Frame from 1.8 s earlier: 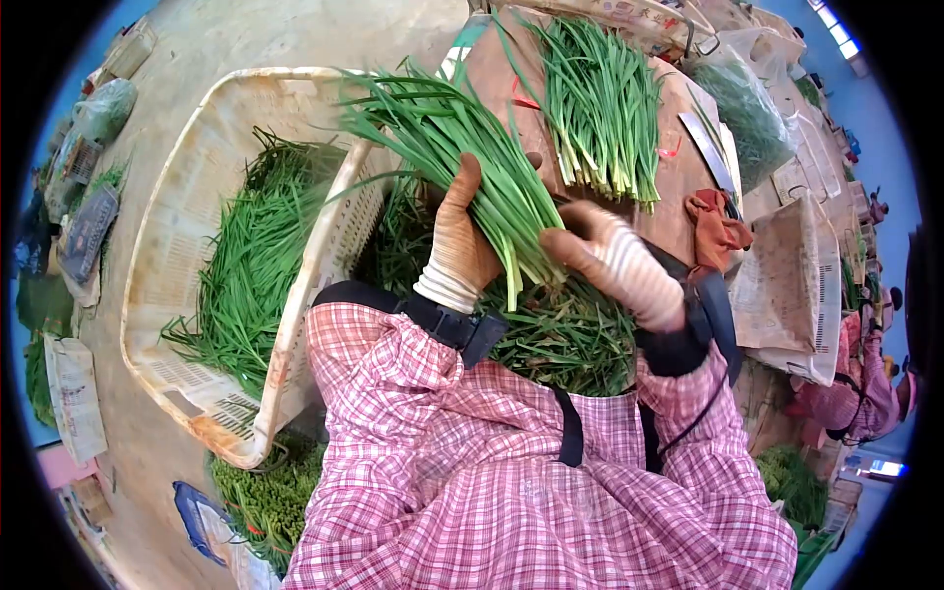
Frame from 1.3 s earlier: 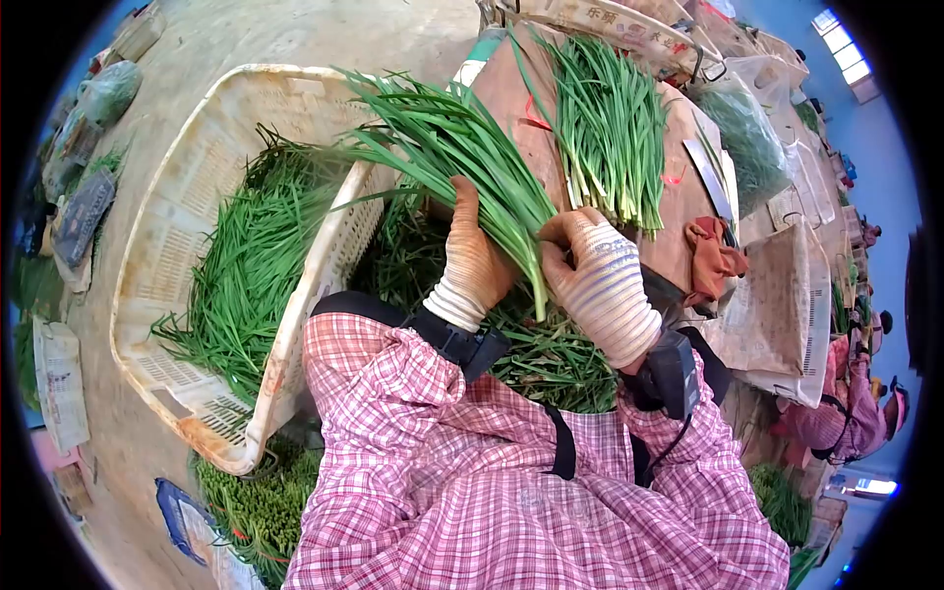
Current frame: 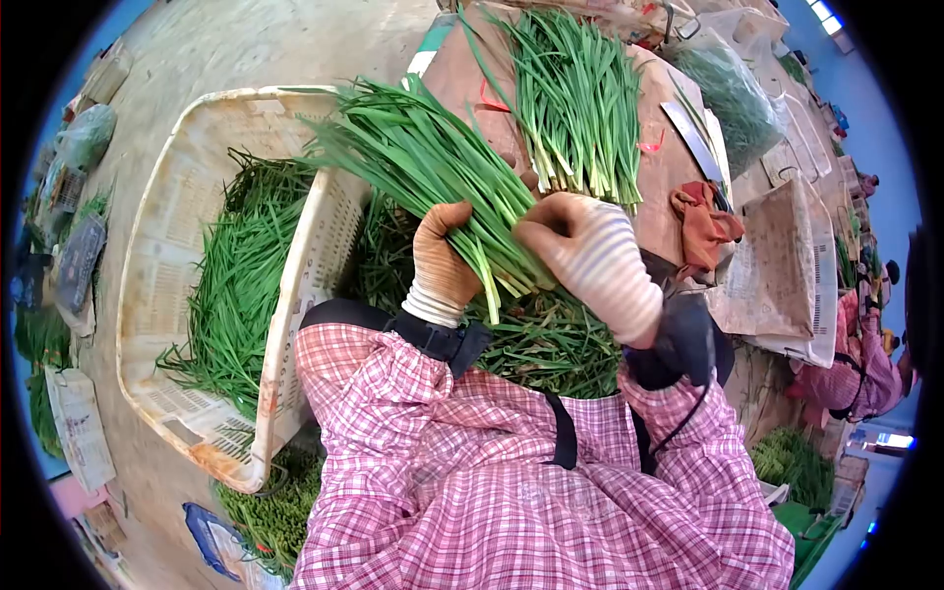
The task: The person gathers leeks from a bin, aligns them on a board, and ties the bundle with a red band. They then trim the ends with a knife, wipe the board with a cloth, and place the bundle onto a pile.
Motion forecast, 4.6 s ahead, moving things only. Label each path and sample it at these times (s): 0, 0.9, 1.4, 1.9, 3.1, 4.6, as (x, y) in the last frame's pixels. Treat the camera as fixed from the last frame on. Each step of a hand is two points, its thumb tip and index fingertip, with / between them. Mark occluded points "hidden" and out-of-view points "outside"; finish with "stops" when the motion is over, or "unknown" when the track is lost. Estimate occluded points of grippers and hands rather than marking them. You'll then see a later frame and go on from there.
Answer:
bunch of green leeks: (440, 174) (438, 171) (440, 165) (432, 173) (483, 4) (445, 155)
left hand: (463, 205)/(501, 164) (478, 199)/(498, 172) (484, 203)/(497, 179) (473, 197)/(489, 170) (516, 96)/(508, 59) (493, 162)/(496, 164)
right hand: (524, 229)/(535, 226) (523, 205)/(522, 196) (523, 217)/(532, 217) (596, 324)/(596, 325) (479, 48)/(493, 20) (514, 277)/(498, 246)

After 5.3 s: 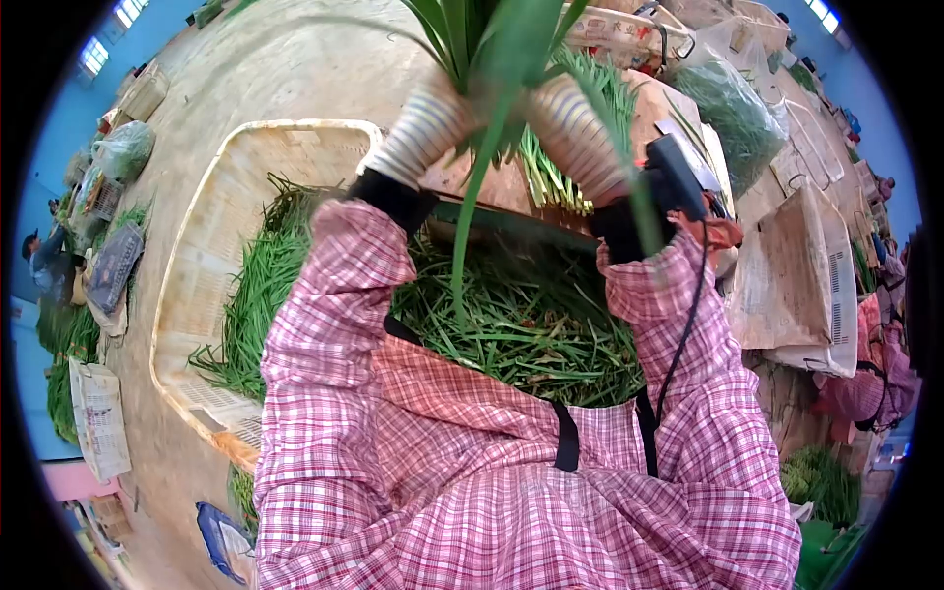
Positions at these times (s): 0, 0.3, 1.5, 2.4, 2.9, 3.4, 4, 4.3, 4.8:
bunch of green leeks: (494, 59) (485, 53) (496, 189) (580, 101) (595, 101) (600, 131) (587, 138) (594, 136) (595, 135)
left hand: (516, 106)/(505, 75) (497, 84)/(491, 60) (500, 271)/(512, 264) (583, 78)/(543, 80) (615, 121)/(552, 74) (607, 142)/(589, 76) (589, 136)/(582, 94) (577, 130)/(581, 92) (572, 128)/(587, 104)
right hand: (486, 81)/(479, 71) (480, 81)/(484, 62) (519, 284)/(521, 266) (561, 155)/(566, 168) (565, 163)/(568, 179) (568, 222)/(560, 223) (617, 170)/(621, 165) (621, 174)/(619, 170) (614, 228)/(619, 232)

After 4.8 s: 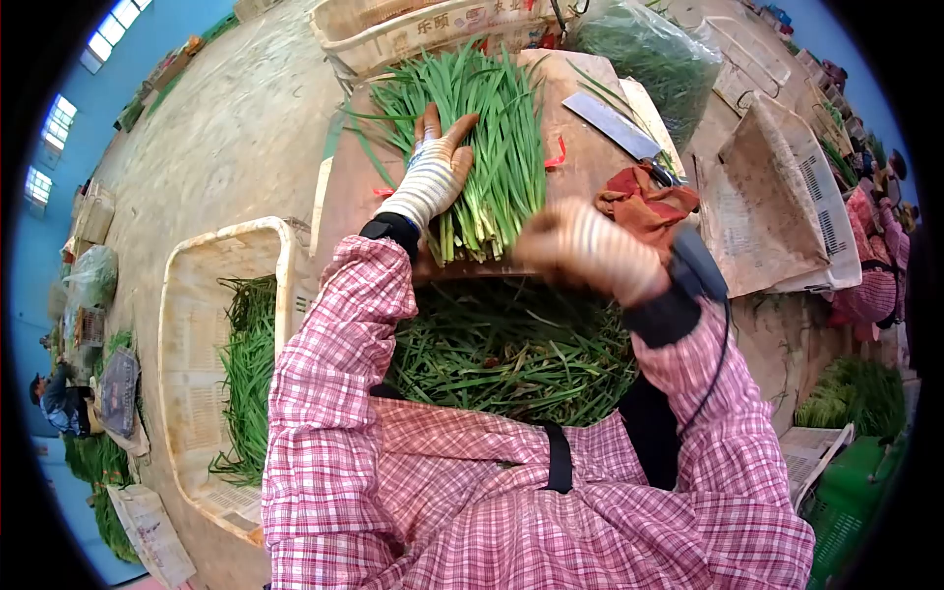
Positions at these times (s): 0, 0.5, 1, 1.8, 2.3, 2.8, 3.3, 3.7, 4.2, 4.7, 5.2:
bunch of green leeks: (487, 155) (468, 155) (468, 155) (417, 172) (407, 170) (424, 156) (421, 159) (420, 159) (415, 166) (431, 175) (427, 179)
red band: (556, 158) (556, 158) (546, 161) (486, 165) (493, 137) (506, 159) (504, 157) (502, 155) (500, 154) (490, 169) (520, 125)
left hand: (463, 153)/(472, 118) (389, 129)/(372, 104) (404, 163)/(402, 162) (492, 168)/(496, 176) (503, 134)/(498, 139) (508, 131)/(503, 134) (517, 160)/(515, 137) (500, 155)/(503, 137) (494, 155)/(484, 148) (492, 178)/(482, 164) (516, 229)/(512, 221)
right hand: (527, 265)/(537, 263) (573, 161)/(587, 155) (554, 152)/(545, 149) (515, 125)/(522, 125) (516, 151)/(520, 146) (512, 179)/(520, 173) (512, 144)/(520, 140) (496, 144)/(500, 142) (508, 147)/(499, 137) (523, 109)/(524, 111) (515, 130)/(526, 128)

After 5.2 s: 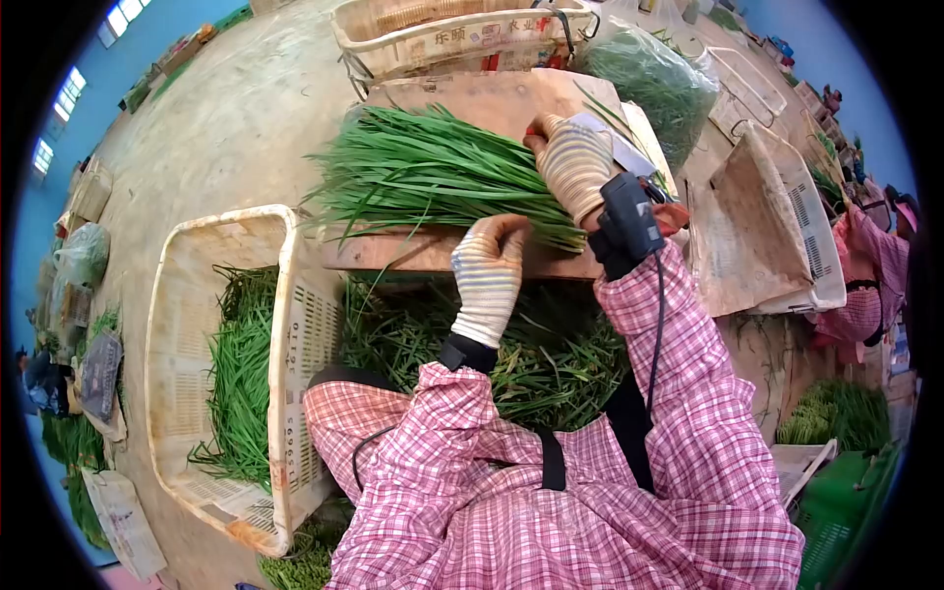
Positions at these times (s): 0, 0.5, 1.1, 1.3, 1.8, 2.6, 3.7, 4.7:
bunch of green leeks: (443, 177) (434, 167) (427, 158) (422, 160) (437, 164) (429, 162) (442, 166) (445, 165)
red band: (531, 136) (526, 154) (529, 170) (524, 172) (529, 161) hidden (525, 174) hidden
left hand: (523, 230)/(520, 222) (529, 154)/(527, 157) (522, 149)/(521, 156) (521, 162)/(526, 160) (518, 177)/(512, 163) (512, 179)/(504, 167) (523, 167)/(517, 179) (518, 174)/(512, 182)
right hand: (528, 139)/(537, 139) (531, 139)/(546, 144) (526, 190)/(532, 187) (516, 183)/(522, 183) (525, 165)/(532, 156) (522, 161)/(532, 165) (528, 173)/(534, 163) (514, 163)/(525, 161)

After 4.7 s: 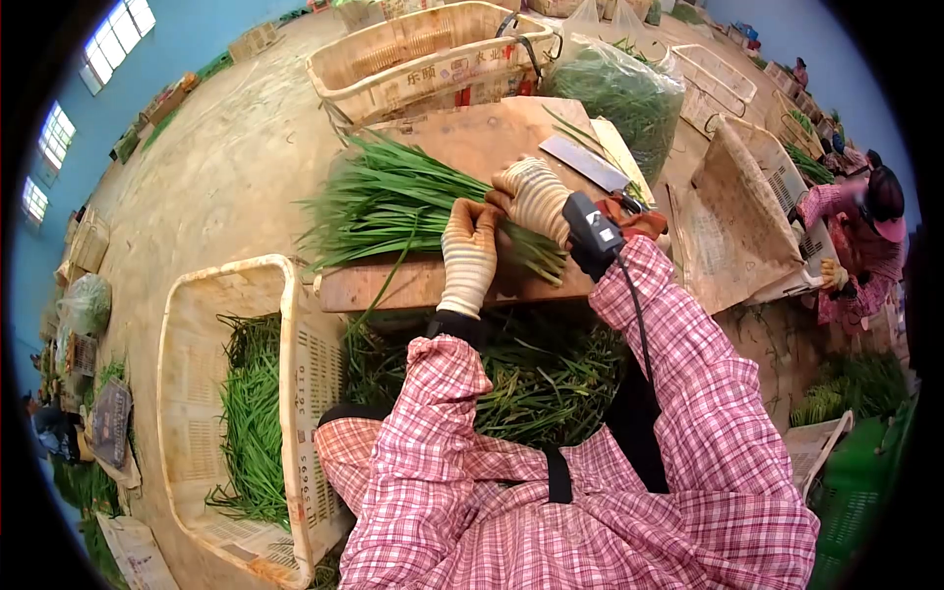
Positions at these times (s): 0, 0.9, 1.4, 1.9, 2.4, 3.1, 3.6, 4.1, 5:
bunch of green leeks: (425, 206) (416, 197) (415, 202) (403, 207) (418, 203) stops
red band: hidden (485, 239) (493, 224) (501, 209) (505, 204) (499, 210) (495, 214) (503, 202) (488, 235)
left hand: (493, 207)/(488, 216) (503, 185)/(497, 187) (496, 220)/(508, 195) (498, 215)/(489, 184) (501, 224)/(501, 204) (496, 228)/(485, 223) (482, 203)/(475, 200) (507, 219)/(495, 192) (481, 209)/(493, 186)
right hand: (488, 197)/(499, 194) (502, 228)/(503, 218) (511, 196)/(518, 197) (515, 209)/(521, 207) (511, 208)/(504, 197) (493, 215)/(486, 207) (510, 209)/(507, 204) (523, 189)/(500, 177) (509, 217)/(515, 206)

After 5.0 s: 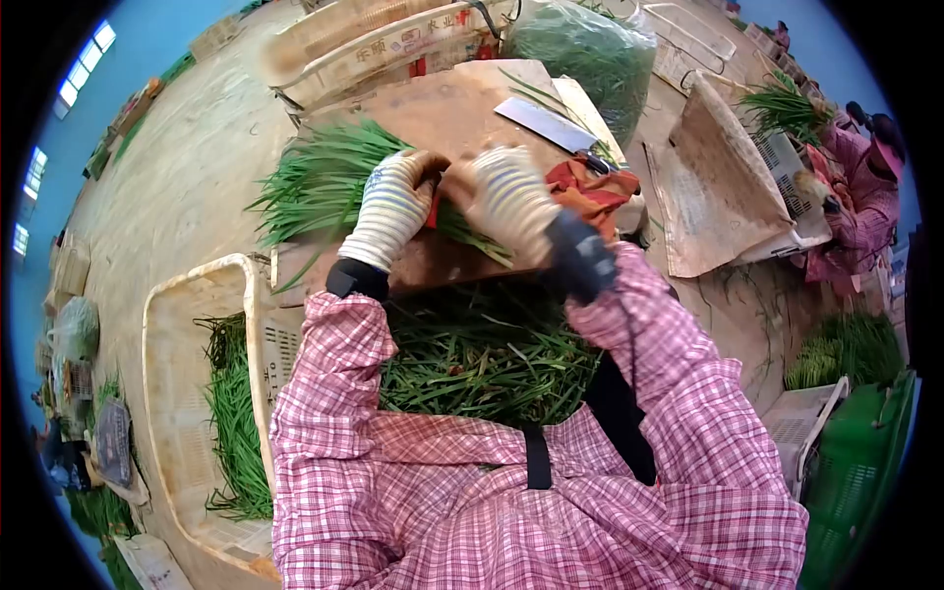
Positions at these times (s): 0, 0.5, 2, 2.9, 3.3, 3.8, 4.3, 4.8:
bunch of green leeks: (354, 184) (386, 181) (337, 218) (341, 217) (341, 219) (350, 241) (346, 227) (384, 212)
red band: (434, 211) hidden hidden hidden hidden hidden (414, 246) (399, 218)
cleaver knife: (549, 127) (549, 126) (492, 174) (459, 149) (470, 164) (523, 199) (486, 180) (493, 152)
left hand: (426, 184)/(437, 158) (467, 226)/(477, 139) (455, 218)/(434, 179) (456, 217)/(440, 179) (458, 217)/(436, 177) (460, 240)/(455, 172) (462, 233)/(446, 162) (453, 214)/(447, 183)
right hand: (454, 190)/(460, 177) (586, 175)/(595, 143) (507, 238)/(507, 228) (475, 222)/(477, 223) (496, 223)/(503, 230) (541, 264)/(544, 267) (498, 231)/(504, 245) (510, 208)/(518, 216)

